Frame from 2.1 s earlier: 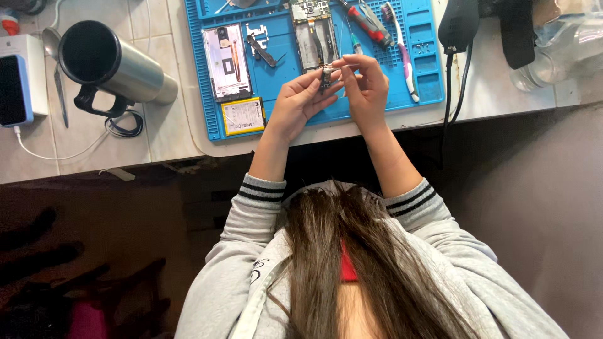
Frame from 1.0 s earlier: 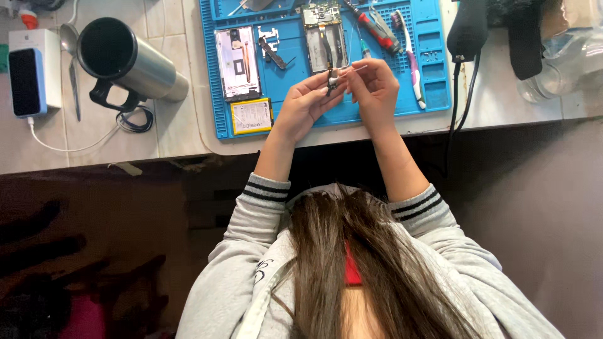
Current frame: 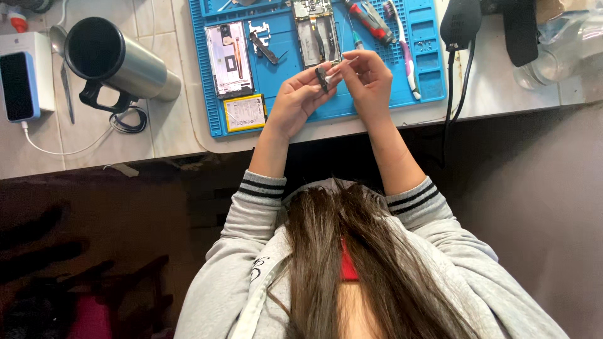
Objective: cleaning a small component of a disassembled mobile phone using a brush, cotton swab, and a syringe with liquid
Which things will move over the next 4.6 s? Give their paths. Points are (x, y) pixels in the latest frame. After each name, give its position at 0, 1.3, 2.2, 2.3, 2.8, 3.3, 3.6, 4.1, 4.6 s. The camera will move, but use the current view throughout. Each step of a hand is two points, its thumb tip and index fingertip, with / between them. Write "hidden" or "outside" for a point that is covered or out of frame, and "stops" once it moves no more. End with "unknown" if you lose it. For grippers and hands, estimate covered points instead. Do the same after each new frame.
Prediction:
cotton swab: (340, 70) (347, 63) (346, 63) (352, 60) (346, 64) stops
left hand: (322, 90)/(330, 65) (323, 77)/(336, 68) stops
right hand: (341, 65)/(344, 58) (345, 61)/(348, 54) (344, 62)/(348, 56) (352, 57)/(355, 53) (343, 65)/(345, 57) (346, 63)/(347, 56) (342, 65)/(343, 59) (348, 62)/(351, 55) (345, 62)/(348, 56)

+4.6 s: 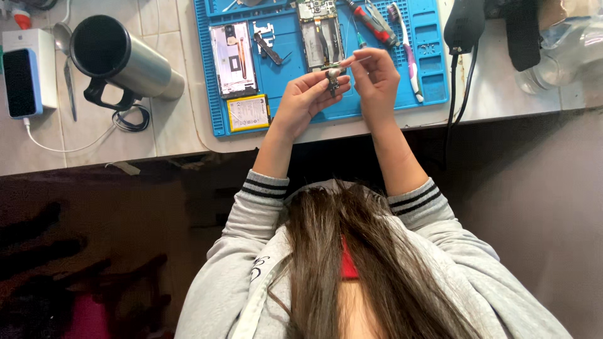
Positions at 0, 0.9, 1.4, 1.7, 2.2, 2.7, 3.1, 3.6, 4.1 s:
left hand: (328, 81)/(340, 72) (328, 82)/(337, 69) (324, 79)/(331, 66) (318, 77)/(327, 62) (316, 77)/(326, 62) (319, 81)/(330, 64) (327, 83)/(336, 68) stops
right hand: (349, 63)/(353, 57) (348, 65)/(351, 59) (342, 72)/(343, 65) (344, 68)/(345, 63) (350, 64)/(353, 62) (351, 63)/(355, 58) (351, 62)/(352, 57) (354, 60)/(357, 55) (358, 61)/(362, 59)

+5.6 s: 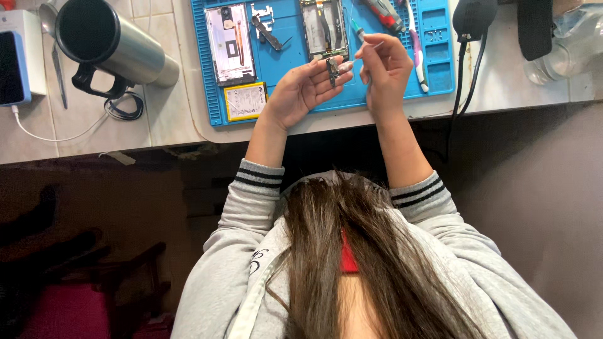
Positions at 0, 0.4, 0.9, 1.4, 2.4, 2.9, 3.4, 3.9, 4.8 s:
cotton swab: (363, 56) (364, 52) (375, 56) (388, 42) stops
left hand: (318, 64)/(341, 60) (320, 63)/(343, 61) (324, 68)/(342, 58) (324, 71)/(339, 57) (330, 72)/(337, 53) stops
right hand: (364, 47)/(364, 42) (365, 48)/(363, 38) (379, 43)/(378, 42) (382, 42)/(384, 41) (335, 63)/(341, 69) (340, 62)/(339, 68) (341, 59)/(350, 68) (341, 65)/(343, 71) (345, 62)/(340, 60)

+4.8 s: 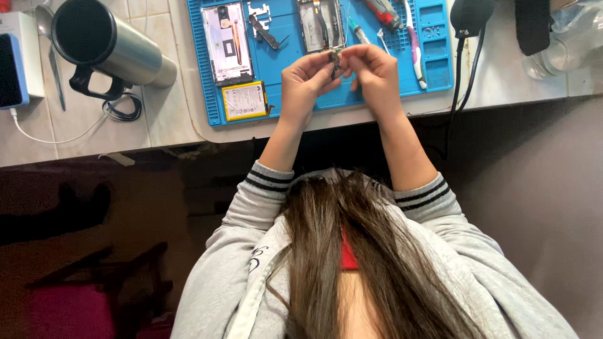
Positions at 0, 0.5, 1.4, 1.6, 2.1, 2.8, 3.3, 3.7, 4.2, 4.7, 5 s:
small dark phone module: (335, 63) (327, 66) (342, 58) (356, 47) (355, 48) (355, 47) (344, 42) (341, 47) (340, 46) (340, 54) (334, 63)
left hand: (334, 68)/(336, 55) (314, 67)/(316, 59) (318, 67)/(322, 51) (335, 72)/(327, 48) (350, 84)/(334, 54) (331, 74)/(331, 57) (324, 77)/(327, 58) (318, 82)/(324, 59) (318, 79)/(323, 59) (320, 81)/(325, 64) (328, 80)/(326, 62)
right hand: (345, 61)/(340, 58) (359, 56)/(357, 50) (348, 66)/(349, 61) (365, 53)/(365, 48) (366, 52)/(365, 47) (365, 52)/(364, 48) (355, 45)/(355, 40) (350, 49)/(351, 44) (348, 50)/(351, 46) (348, 55)/(351, 50) (332, 70)/(335, 68)

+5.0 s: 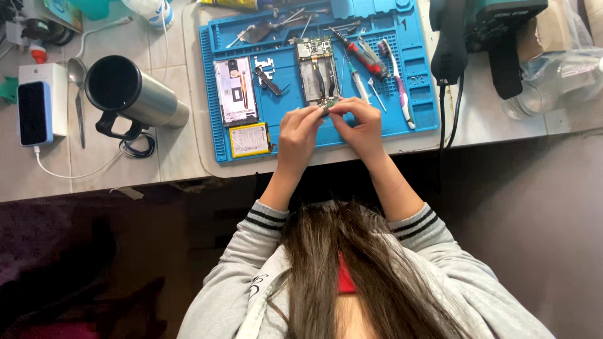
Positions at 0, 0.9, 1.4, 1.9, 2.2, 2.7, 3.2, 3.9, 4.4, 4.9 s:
small dark phone module: (329, 105) (291, 113) (297, 113) stops
silver metal bracket: (265, 67) (265, 67) (265, 67) (271, 67) (275, 66) (281, 66) (302, 79) (340, 101) (338, 99) (326, 103)
left hand: (324, 120)/(322, 104) (292, 115)/(262, 81) (281, 93)/(279, 79) (270, 65)/(267, 64) (269, 60)/(271, 69) (292, 64)/(278, 60) (287, 58)/(287, 54) (341, 114)/(349, 110) (330, 100)/(339, 83) (306, 94)/(333, 82)
right hand: (328, 111)/(330, 109) (341, 106)/(337, 101) (340, 107)/(336, 103) (338, 109)/(334, 106) (337, 112)/(332, 110) (335, 112)/(330, 110) (334, 115)/(329, 113) (348, 103)/(347, 97) (346, 104)/(347, 100) (401, 78)/(391, 68)

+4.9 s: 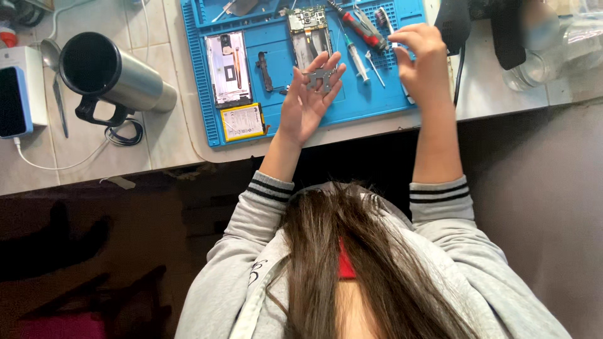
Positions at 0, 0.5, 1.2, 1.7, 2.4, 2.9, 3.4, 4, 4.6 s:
silver metal bracket: (320, 79) (311, 77) stops
syringe with green needle hub: (357, 62) (356, 59) (348, 84) (352, 101) (353, 102) (352, 102) (346, 105) stops
left hand: (298, 70)/(326, 55) (268, 72)/(316, 52) (265, 73)/(318, 55) (262, 75)/(311, 52) (261, 75)/(310, 52) (261, 76)/(310, 53) (265, 74)/(315, 52) stops
right hand: (399, 49)/(389, 38) (367, 82)/(354, 56) (365, 103)/(359, 90) (375, 118)/(362, 105) (376, 117)/(364, 105) (377, 119)/(365, 106) (367, 121)/(355, 111) stops

